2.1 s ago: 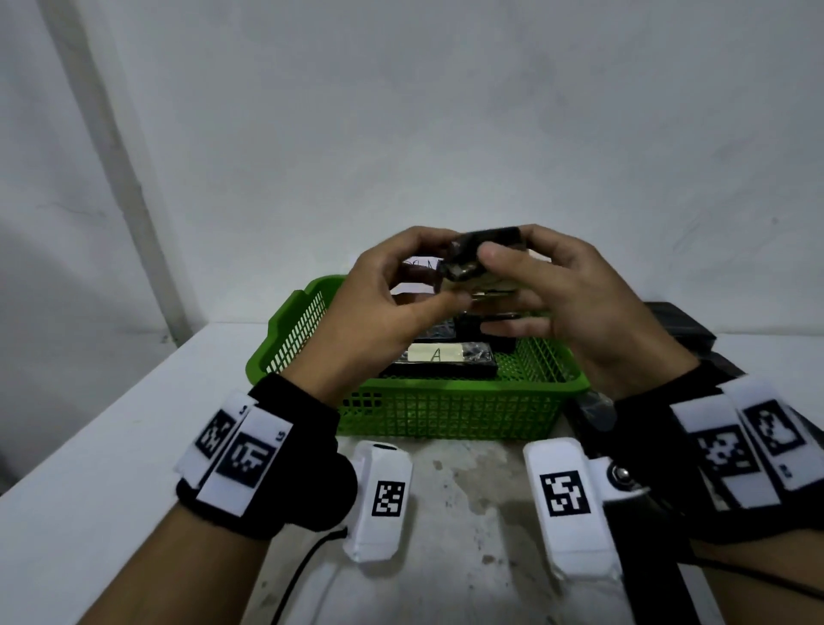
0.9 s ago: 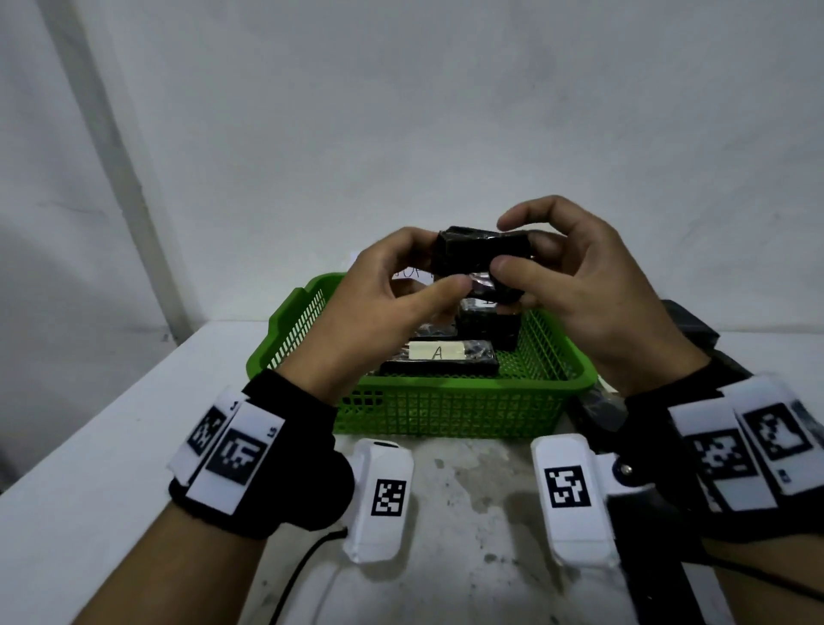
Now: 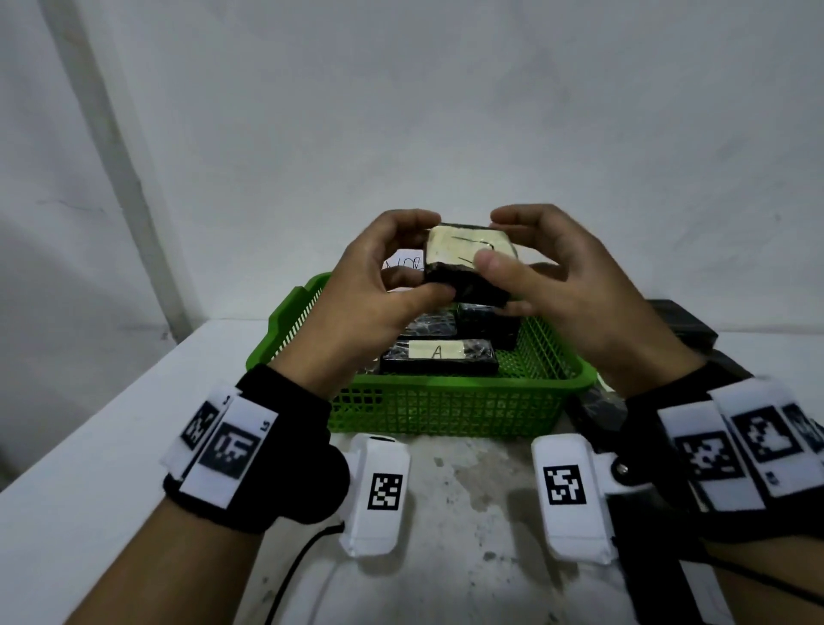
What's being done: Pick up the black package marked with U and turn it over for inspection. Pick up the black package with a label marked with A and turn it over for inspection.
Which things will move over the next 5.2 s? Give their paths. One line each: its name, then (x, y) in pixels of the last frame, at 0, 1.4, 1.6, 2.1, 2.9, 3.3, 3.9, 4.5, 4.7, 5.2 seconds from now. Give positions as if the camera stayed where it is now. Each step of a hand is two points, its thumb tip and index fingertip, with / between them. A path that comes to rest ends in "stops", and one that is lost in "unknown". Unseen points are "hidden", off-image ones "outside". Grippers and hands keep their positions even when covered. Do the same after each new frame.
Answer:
small black package with yellowish U label: (469, 262) (472, 270) (475, 273) (478, 280) (500, 287) (498, 291) (501, 347) (503, 346) (508, 340) (511, 342)
left hand: (452, 293)/(444, 224) (455, 250)/(460, 253) (470, 282)/(452, 238) (471, 318)/(463, 239) (491, 306)/(482, 256) (481, 316)/(476, 260) (483, 328)/(478, 342) (481, 337)/(475, 349) (481, 334)/(473, 349) (543, 324)/(523, 366)
right hand: (470, 256)/(485, 223) (467, 286)/(467, 226) (472, 266)/(470, 232) (497, 250)/(483, 256) (501, 249)/(492, 238) (481, 276)/(489, 270) (522, 364)/(512, 343) (517, 365)/(498, 336) (517, 352)/(493, 333) (520, 337)/(554, 347)

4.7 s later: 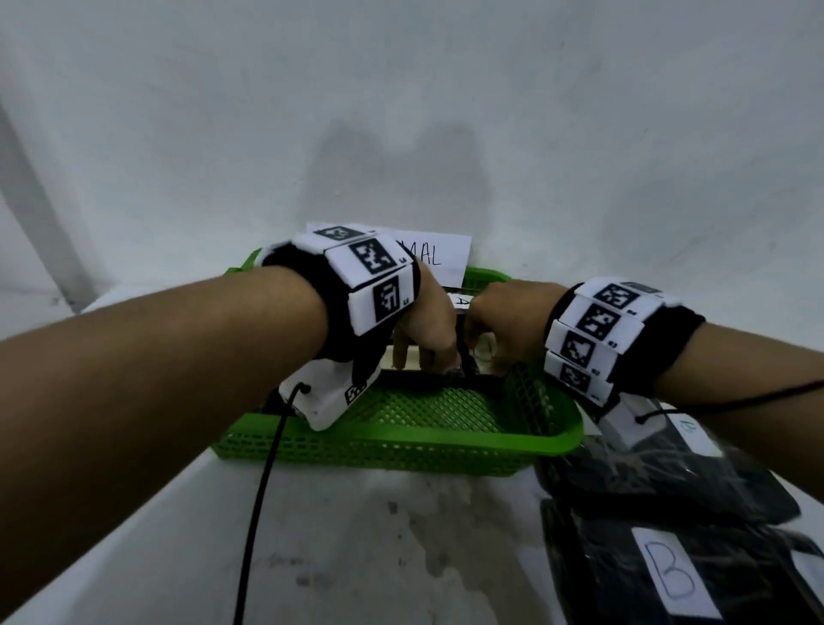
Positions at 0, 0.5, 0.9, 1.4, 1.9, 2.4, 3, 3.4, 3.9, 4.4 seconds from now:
small black package with yellowish U label: (483, 353) (489, 368) (497, 386) stops
long black package with white A label: hidden outside outside (489, 603) (500, 305) (506, 320) (518, 341) (513, 333) (500, 342) (498, 336)
left hand: (456, 355)/(444, 365) (550, 408)/(516, 451) outside (455, 553)/(419, 530) (434, 292)/(425, 254) (449, 305)/(443, 276) (493, 330)/(457, 315) (491, 308)/(477, 273) (471, 351)/(463, 283) (471, 331)/(462, 306)
right hand: (492, 372)/(467, 343) (513, 404)/(551, 417) outside outside/(504, 531) (518, 301)/(521, 300) (506, 314)/(526, 307) (524, 321)/(530, 300) (517, 333)/(539, 295) (504, 334)/(524, 300) (510, 338)/(505, 300)

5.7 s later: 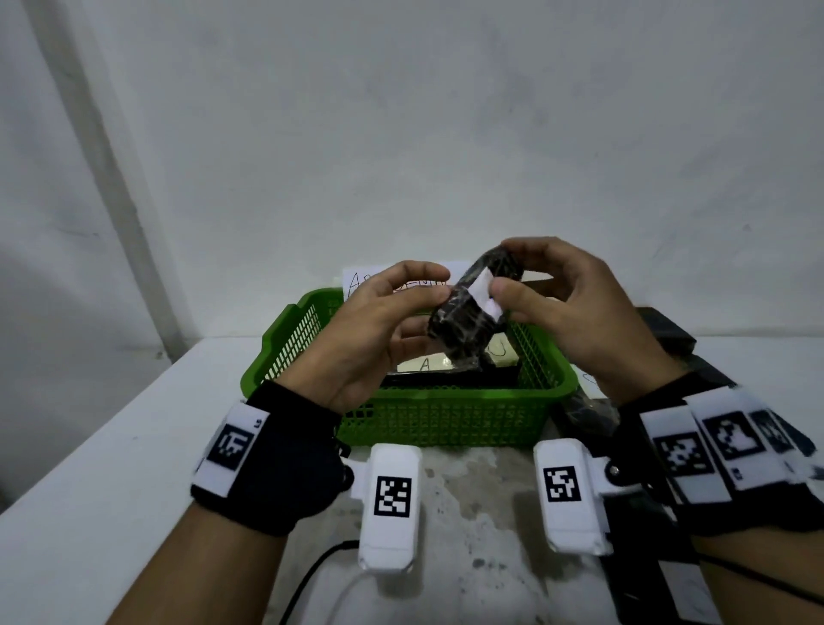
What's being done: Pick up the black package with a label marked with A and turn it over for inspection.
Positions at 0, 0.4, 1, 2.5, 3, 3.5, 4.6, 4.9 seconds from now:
long black package with white A label: (476, 304) (472, 291) (476, 287) (456, 286) (483, 301) (471, 279) (440, 317) (439, 309)
left hand: (453, 294)/(455, 276) (455, 271)/(458, 271) (469, 295)/(464, 275) (440, 271)/(455, 287) (468, 324)/(478, 282) (464, 324)/(464, 266) (422, 288)/(428, 322) (427, 291)/(425, 302)
right hand: (483, 279)/(495, 242) (449, 338)/(466, 246) (479, 276)/(495, 229) (461, 333)/(480, 244) (476, 295)/(470, 279) (515, 249)/(478, 259) (446, 347)/(440, 292) (447, 332)/(454, 320)

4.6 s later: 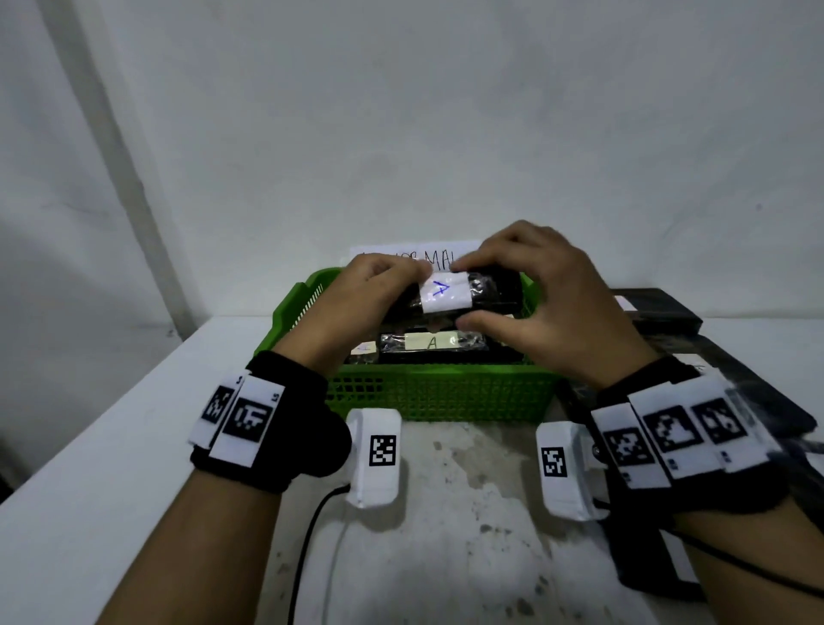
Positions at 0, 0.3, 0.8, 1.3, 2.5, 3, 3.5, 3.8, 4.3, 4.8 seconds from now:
long black package with white A label: (451, 292) (450, 284) (448, 290) (427, 310) (422, 358) stops
left hand: (433, 264)/(439, 298) (438, 266)/(436, 278) (436, 263)/(429, 284) (385, 286)/(383, 288) (374, 314)/(376, 318) (369, 306)/(370, 307) (395, 346)/(389, 358) (413, 359)/(390, 374) (416, 377)/(384, 375) (409, 376)/(382, 377)
right hand: (457, 321)/(451, 268) (457, 307)/(465, 295) (458, 304)/(456, 283) (436, 324)/(428, 304) (410, 304)/(421, 295) (439, 345)/(444, 319) (437, 375)/(442, 354) (433, 381)/(437, 365) (410, 373)/(435, 378) (411, 362)/(434, 371)

